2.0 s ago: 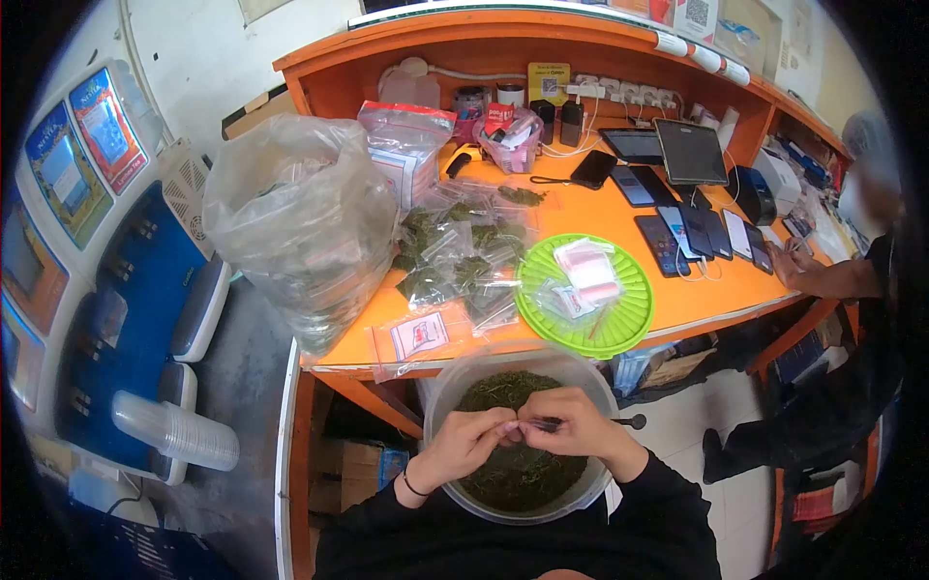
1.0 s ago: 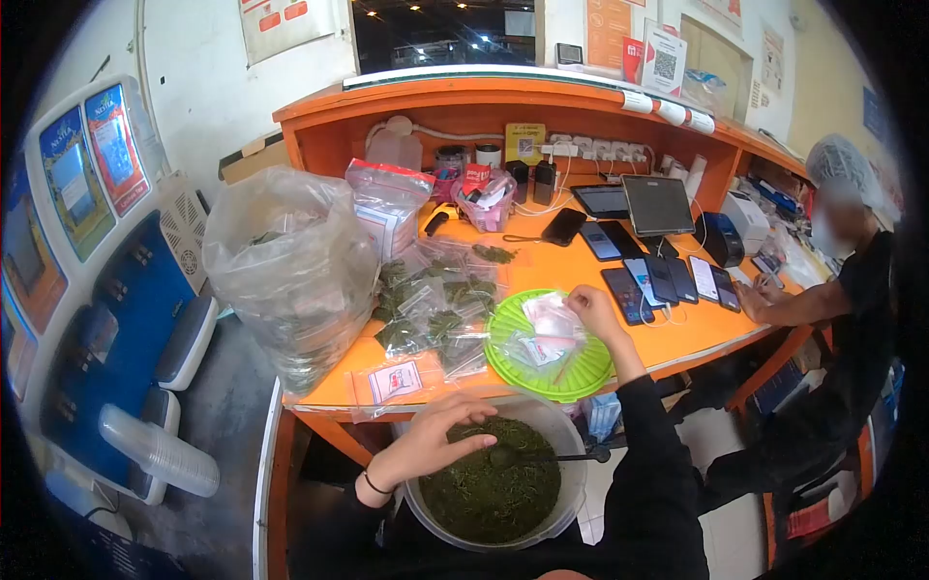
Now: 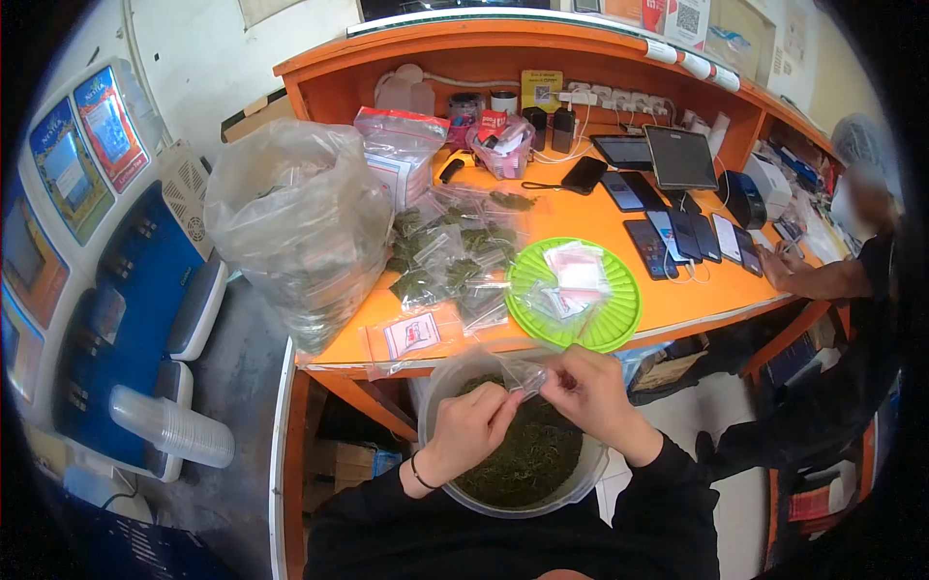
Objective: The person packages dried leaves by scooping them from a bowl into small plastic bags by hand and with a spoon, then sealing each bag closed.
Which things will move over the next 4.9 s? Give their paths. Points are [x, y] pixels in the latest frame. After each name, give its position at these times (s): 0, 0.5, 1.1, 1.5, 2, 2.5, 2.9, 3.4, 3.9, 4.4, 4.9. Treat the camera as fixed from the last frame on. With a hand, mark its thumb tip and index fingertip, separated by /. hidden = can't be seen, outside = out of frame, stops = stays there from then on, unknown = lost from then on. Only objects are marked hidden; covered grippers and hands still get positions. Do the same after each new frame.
black long-handled spoon: hidden hidden hidden hidden [553, 413] [546, 475] [549, 448] [569, 404] [558, 392] [598, 385] [578, 404]
small clear zip bag: [511, 376] [487, 408] [515, 413] [494, 396] [453, 384] [451, 382] [446, 379] [461, 382] [489, 402] stops
left hand: [518, 399]/[505, 406] [535, 428]/[520, 434] [488, 386]/[493, 386] [501, 408]/[491, 354] [476, 395]/[454, 340] [479, 392]/[451, 343] [473, 394]/[442, 337] [489, 401]/[457, 341] [508, 424]/[495, 373] stops
right hand: [549, 383]/[553, 370] [528, 456]/[500, 407] [534, 459]/[509, 437] [513, 433]/[506, 392] [557, 423]/[556, 419] [529, 482]/[520, 477] [544, 444]/[537, 436] [568, 406]/[564, 396] [553, 405]/[542, 387] [594, 396]/[587, 379] [582, 411]/[571, 396]

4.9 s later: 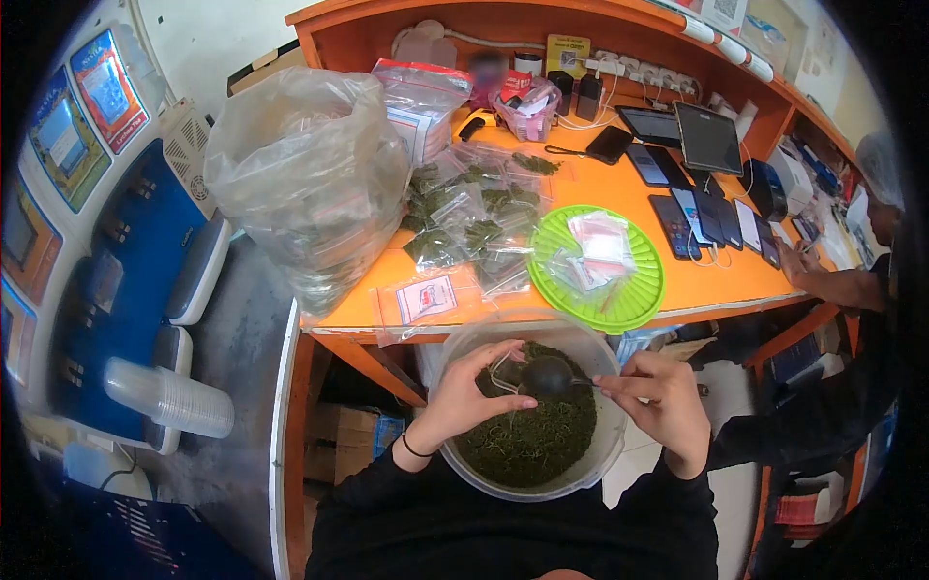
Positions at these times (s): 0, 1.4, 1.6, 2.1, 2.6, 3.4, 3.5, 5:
black long-handled spoon: [598, 383] [575, 402] stops
small clear zip bag: [507, 376] [524, 375] [516, 362] [528, 385] [532, 395] hidden hidden hidden
small clear zip bag: hidden hidden hidden hidden hidden [595, 238] [593, 237] [518, 369]
left hand: [532, 407]/[522, 341] [520, 391]/[524, 348] [511, 376]/[509, 340] [507, 370]/[515, 373] [512, 376]/[521, 375] [515, 333]/[515, 303] [522, 373]/[525, 346] [552, 394]/[539, 396]
right hand: [611, 394]/[602, 378] [550, 367]/[552, 350] [557, 346]/[560, 336] [541, 383]/[544, 381] [555, 401]/[562, 393] [603, 250]/[607, 244] [604, 244]/[607, 242] [553, 407]/[523, 370]

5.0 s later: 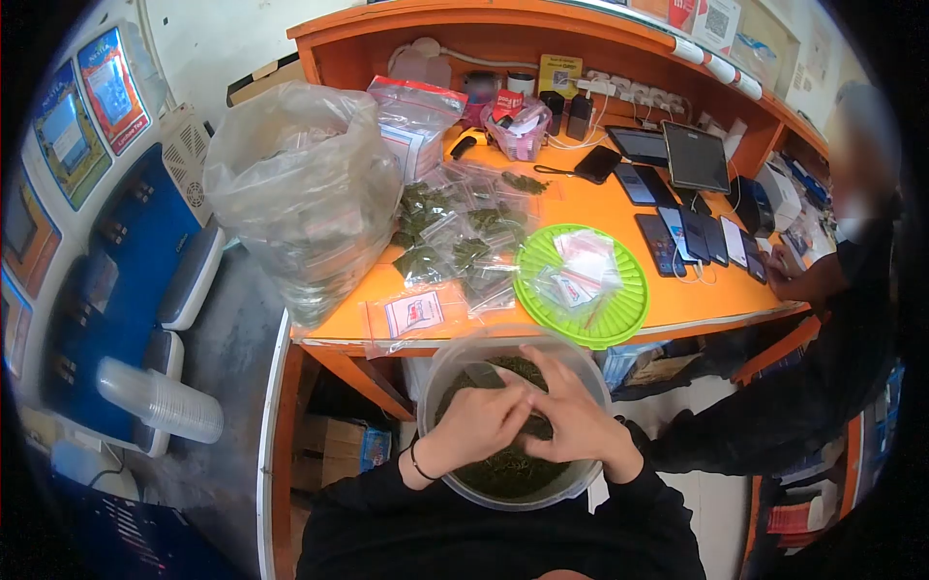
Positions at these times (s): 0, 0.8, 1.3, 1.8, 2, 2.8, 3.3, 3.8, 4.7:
black long-handled spoon: [563, 418] [563, 418] [552, 415] [526, 422] [528, 449] [569, 387] [540, 462] [560, 412] [578, 373]
small clear zip bag: [501, 381] [517, 379] [456, 377] [441, 371] [444, 366] [450, 366] [448, 364] [454, 366] [489, 381]
left hand: [533, 405]/[521, 407] [503, 377]/[486, 339] [484, 385]/[460, 332] [449, 363]/[435, 321] [458, 363]/[434, 316] [466, 368]/[437, 318] [468, 369]/[437, 318] [477, 373]/[442, 319] [513, 407]/[491, 344]
right hand: [535, 418]/[505, 382] [543, 405]/[538, 399] [559, 431]/[541, 413] [498, 434]/[491, 422] [516, 463]/[506, 459] [565, 395]/[554, 383] [523, 471]/[519, 468] [560, 418]/[551, 412] [574, 392]/[564, 370]

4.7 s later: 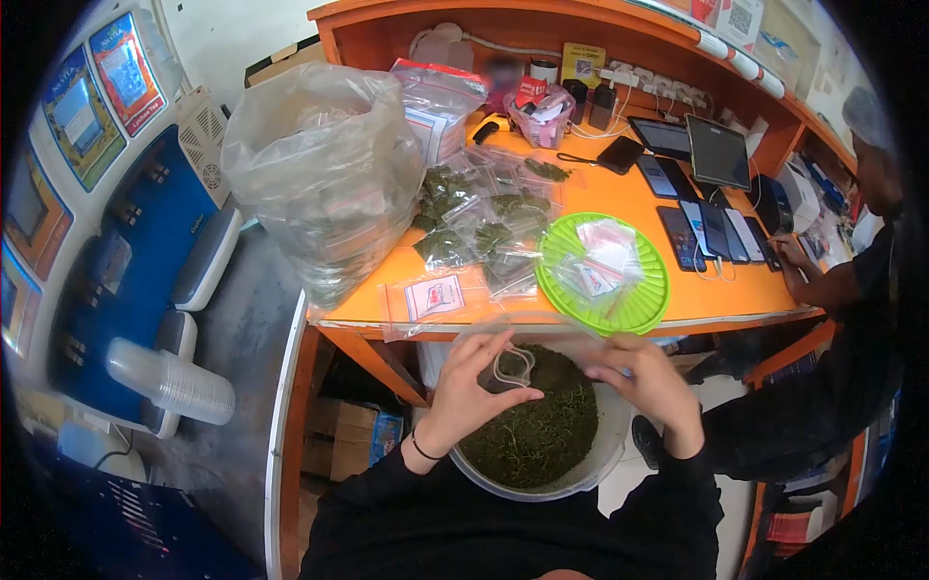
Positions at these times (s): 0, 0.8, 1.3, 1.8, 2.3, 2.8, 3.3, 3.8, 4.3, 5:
black long-handled spoon: [598, 364] [587, 391] stops
small clear zip bag: [511, 368] [530, 374] [538, 407] [493, 335] hidden hidden hidden hidden hidden hidden
small clear zip bag: hidden hidden hidden hidden [604, 248] [558, 345] [535, 374] [537, 364] [562, 387] [525, 380]
left hand: [534, 396]/[514, 330] [510, 364]/[519, 357] [530, 395]/[528, 396] [450, 289]/[462, 300] [538, 333]/[540, 293] [550, 366]/[550, 355] [543, 394]/[537, 390] [532, 384]/[518, 390] [524, 359]/[513, 330] [535, 391]/[519, 333]
right hand: [595, 382]/[586, 360] [548, 364]/[540, 362] [540, 392]/[539, 384] [627, 350]/[634, 348] [610, 259]/[614, 255] [576, 337]/[585, 322] [543, 397]/[535, 388] [554, 390]/[536, 368] [548, 407]/[522, 378] [536, 408]/[529, 376]

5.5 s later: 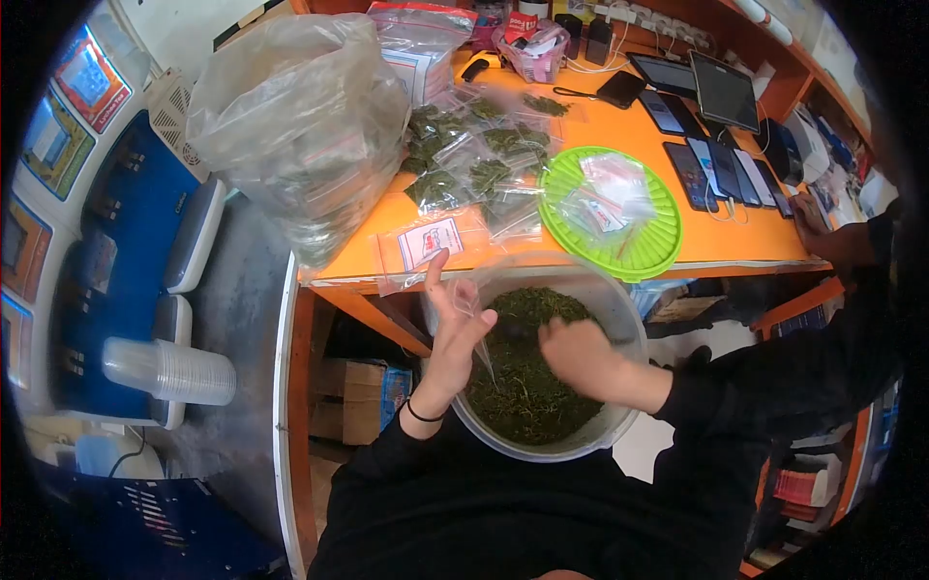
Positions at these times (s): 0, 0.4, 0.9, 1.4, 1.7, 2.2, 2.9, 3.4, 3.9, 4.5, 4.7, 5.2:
black long-handled spoon: [563, 341] [567, 393] [568, 354] [571, 404] [584, 380] [604, 301] [609, 310] hidden hidden hidden [601, 334] [601, 334]
small clear zip bag: [470, 318] [457, 302] [457, 305] [461, 299] [460, 300] [519, 322] [518, 321] [524, 315] [547, 336] [544, 321] [471, 135] [447, 131]
left hand: [490, 312]/[443, 253] [488, 312]/[439, 254] [486, 313]/[440, 256] [494, 313]/[440, 251] [494, 313]/[438, 252] [539, 340]/[519, 289] [540, 343]/[508, 274] [522, 343]/[524, 307] [525, 317]/[530, 317] [519, 287]/[523, 284] [463, 137]/[449, 118] [549, 315]/[552, 264]
right hand: [555, 351]/[555, 341] [551, 404]/[546, 402] [567, 366]/[554, 358] [557, 415]/[552, 414] [580, 391]/[567, 383] [610, 314]/[600, 300] [600, 322]/[597, 292] [575, 284]/[563, 262] [559, 319]/[552, 323] [591, 322]/[594, 316] [634, 213]/[636, 211] [612, 187]/[618, 189]

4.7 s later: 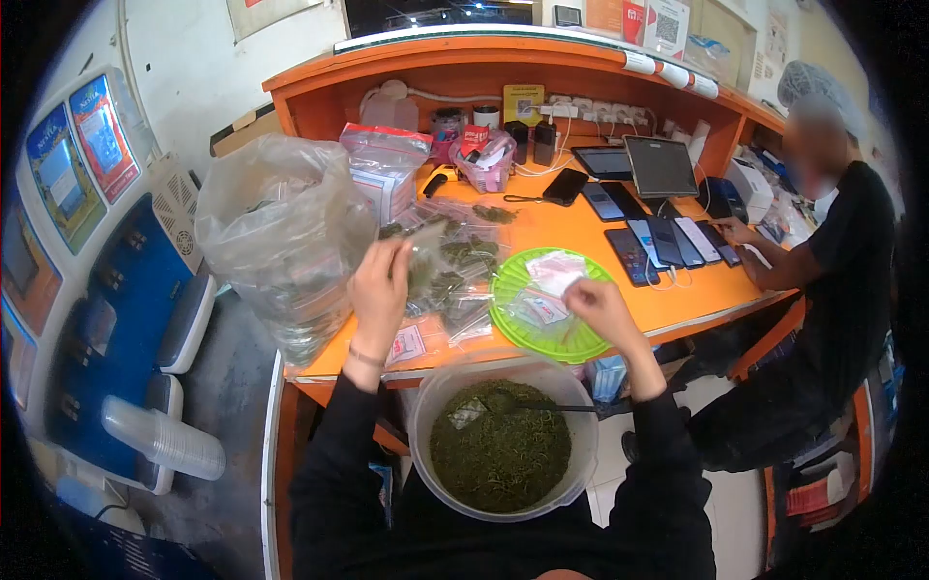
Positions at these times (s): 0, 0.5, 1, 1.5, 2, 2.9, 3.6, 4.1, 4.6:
black long-handled spoon: [544, 406] [544, 406] [544, 406] hidden hidden hidden hidden [528, 420] [525, 470]
small clear zip bag: hidden [549, 275] [557, 280] [473, 387] [461, 381] [483, 387] [471, 393] [442, 400] [432, 388]
left hand: [417, 258]/[406, 243] [493, 395]/[492, 355] [499, 420]/[499, 399] [470, 394]/[474, 394] [483, 398]/[477, 404] [439, 370]/[429, 359] [483, 407]/[461, 354] [450, 390]/[435, 357] [442, 387]/[424, 349]
right hand: [565, 304]/[567, 302] [556, 282]/[562, 282] [565, 261]/[571, 263] [480, 376]/[485, 362] [487, 403]/[482, 397] [484, 410]/[457, 397] [475, 425]/[476, 408] [513, 431]/[508, 426] [514, 482]/[514, 482]

